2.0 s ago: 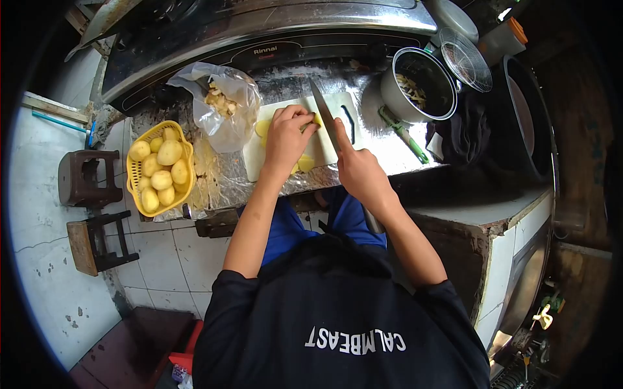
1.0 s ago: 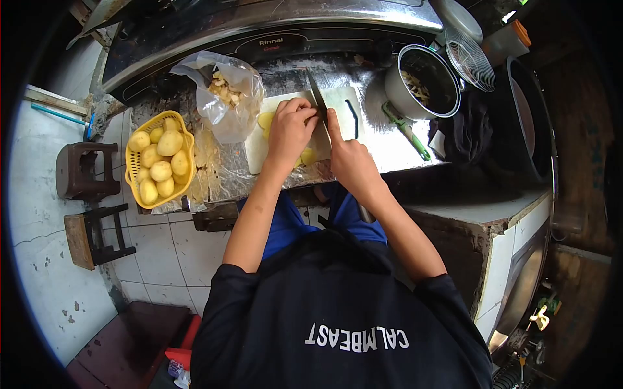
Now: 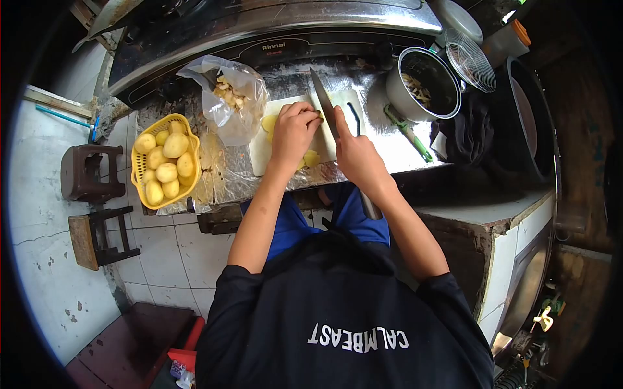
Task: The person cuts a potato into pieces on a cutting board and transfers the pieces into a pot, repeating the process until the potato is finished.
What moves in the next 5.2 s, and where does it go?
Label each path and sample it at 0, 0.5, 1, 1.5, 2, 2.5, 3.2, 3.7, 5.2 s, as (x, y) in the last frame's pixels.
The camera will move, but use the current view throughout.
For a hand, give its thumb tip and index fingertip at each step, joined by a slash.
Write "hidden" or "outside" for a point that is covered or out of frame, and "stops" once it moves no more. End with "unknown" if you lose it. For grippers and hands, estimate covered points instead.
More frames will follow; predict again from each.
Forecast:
kitchen knife: (328, 107) (323, 110) (364, 89) (450, 96) (476, 109) (505, 120) (416, 174) (422, 180) (369, 151)
potato slice cut into strips: (320, 115) (321, 116) (363, 85) (444, 83) (464, 88) hidden hidden hidden hidden
potato slice cut into strips: (311, 159) (311, 159) (311, 159) (311, 159) (311, 159) (311, 159) (311, 159) (306, 154) (332, 124)
left hand: (319, 121)/(317, 115) (317, 120)/(317, 114) (320, 120)/(321, 115) (415, 68)/(420, 61) (442, 106)/(465, 96) (439, 62)/(440, 54) (316, 172)/(323, 147) (312, 161)/(311, 149) (331, 129)/(328, 115)
right hand: (338, 144)/(340, 107) (338, 153)/(336, 110) (380, 140)/(378, 104) (452, 138)/(456, 112) (482, 137)/(480, 127) (513, 157)/(513, 140) (427, 200)/(426, 175) (430, 208)/(430, 183) (377, 202)/(384, 164)

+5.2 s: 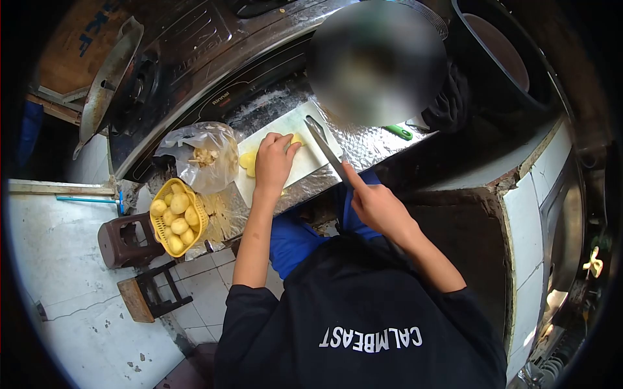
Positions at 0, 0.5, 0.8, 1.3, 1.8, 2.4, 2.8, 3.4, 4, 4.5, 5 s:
kitchen knife: (330, 155) (312, 155) (302, 143) (301, 146) (298, 145) (294, 143) (289, 141) (353, 146) (369, 157) (372, 160) (368, 156)
potato slice cut into strips: (297, 141) (293, 142) (293, 141) (291, 143) (289, 145) (286, 145) (285, 146) (293, 143) (298, 145) (299, 147) (293, 126)
left hand: (297, 146)/(290, 135) (295, 148)/(290, 137) (292, 147)/(288, 139) (292, 147)/(288, 139) (290, 147)/(286, 141) (288, 148)/(286, 144) (288, 149)/(285, 144) (295, 148)/(302, 130) (295, 150)/(293, 143) stops
right hand: (356, 199)/(348, 162) (336, 196)/(327, 159) (326, 180)/(317, 143) (326, 183)/(313, 148) (321, 183)/(313, 147) (316, 180)/(307, 143) (310, 177)/(303, 139) (364, 172)/(360, 128) (382, 186)/(378, 146) (388, 191)/(383, 151) (383, 190)/(378, 154)

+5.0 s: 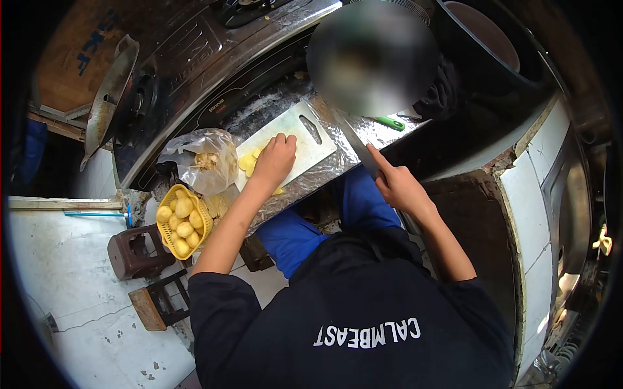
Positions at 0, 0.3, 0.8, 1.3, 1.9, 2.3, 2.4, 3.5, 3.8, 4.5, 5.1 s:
kitchen knife: (360, 149) (364, 147) (378, 145) (375, 149) (372, 150) (373, 152) (372, 152) (367, 157) (365, 156) (369, 157) (370, 162)
potato slice cut into strips: (285, 126) (280, 115) (357, 44) (360, 40) (362, 43) (363, 46) (365, 47) hidden hidden hidden hidden
left hand: (288, 153)/(288, 147) (280, 118)/(280, 114) (358, 44)/(354, 42) (359, 45)/(354, 44) (358, 43)/(357, 43) (360, 44)/(358, 42) (359, 45)/(357, 42) (306, 55)/(309, 46) (280, 153)/(279, 144) (298, 113)/(295, 110) (260, 108)/(263, 99)
right hand: (378, 181)/(370, 146) (384, 175)/(375, 140) (392, 179)/(390, 143) (390, 183)/(387, 145) (387, 185)/(384, 147) (389, 188)/(385, 151) (389, 188)/(385, 150) (383, 189)/(378, 154) (380, 184)/(375, 152) (385, 186)/(381, 154) (386, 193)/(381, 161)

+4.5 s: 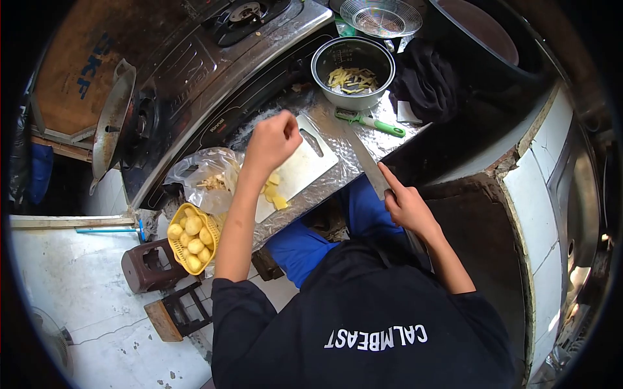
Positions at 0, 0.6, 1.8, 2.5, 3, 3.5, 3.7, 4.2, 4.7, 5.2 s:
kitchen knife: (370, 167) (371, 172) (355, 174) (360, 172) (346, 174) (307, 169) (302, 171) (300, 161) (293, 165) (288, 163)
potato slice cut into strips: hidden (250, 180) (255, 184) (279, 151) (293, 161) (287, 161) (286, 161) (286, 163) (284, 165) (281, 166)
left hand: (296, 129)/(292, 126) (259, 126)/(261, 117) (258, 193)/(255, 186) (279, 147)/(276, 142) (299, 168)/(296, 151) (291, 168)/(284, 158) (291, 168)/(284, 160) stops
right hand: (387, 196)/(381, 164) (389, 202)/(382, 170) (379, 203)/(369, 172) (383, 204)/(375, 171) (366, 203)/(359, 169) (335, 204)/(321, 169) (331, 207)/(317, 172) (326, 193)/(310, 160) (321, 199)/(304, 166) (315, 195)/(298, 162)

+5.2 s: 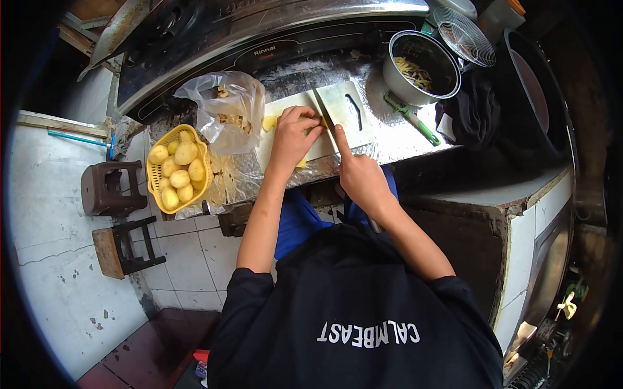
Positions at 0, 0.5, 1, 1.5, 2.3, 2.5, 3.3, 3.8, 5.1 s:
kitchen knife: (329, 123) (325, 113) (323, 107) (317, 106) (382, 117) (391, 120) (476, 103) (474, 107) (479, 110)
potato slice cut into strips: (323, 123) (323, 122) (321, 122) (320, 123) (384, 117) (391, 115) (479, 101) hidden hidden
left hand: (321, 129)/(318, 121) (320, 128)/(318, 121) (316, 127)/(316, 120) (316, 128)/(314, 122) (324, 126)/(320, 124) (329, 119)/(328, 114) (419, 63)/(417, 58) (452, 94)/(477, 90) (415, 44)/(418, 31)
right hand: (344, 166)/(342, 126) (339, 153)/(339, 114) (336, 151)/(335, 108) (334, 144)/(330, 105) (401, 166)/(394, 136) (406, 167)/(404, 137) (471, 151)/(481, 126) (467, 142)/(473, 119) (477, 147)/(486, 124)

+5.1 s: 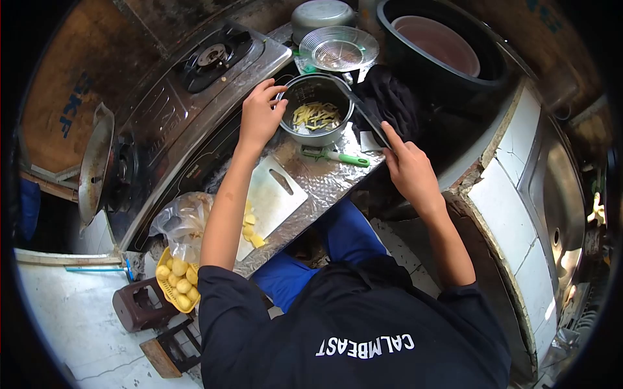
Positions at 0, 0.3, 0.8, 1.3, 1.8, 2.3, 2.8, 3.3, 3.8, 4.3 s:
kitchen knife: (370, 118) (347, 166) (322, 189) (329, 190) (329, 191) (334, 194) (286, 203) (275, 206) (270, 198) (267, 199)
potato slice: hidden (235, 214) (236, 216) (242, 197) (256, 199) (269, 201) (266, 200) stops
left hand: (285, 101)/(283, 86) (230, 198)/(230, 188) (235, 223)/(237, 211) (239, 197)/(239, 189) (229, 208)/(232, 204) (269, 208)/(265, 203) (271, 205)/(262, 193) (268, 204)/(260, 195) (266, 203)/(261, 197) (263, 203)/(259, 198)
right hand: (387, 152)/(384, 125) (370, 201)/(361, 172) (348, 220)/(336, 194) (353, 221)/(344, 193) (354, 223)/(344, 196) (358, 225)/(348, 198) (313, 236)/(299, 202) (305, 239)/(289, 206) (297, 233)/(282, 199) (293, 229)/(278, 198)

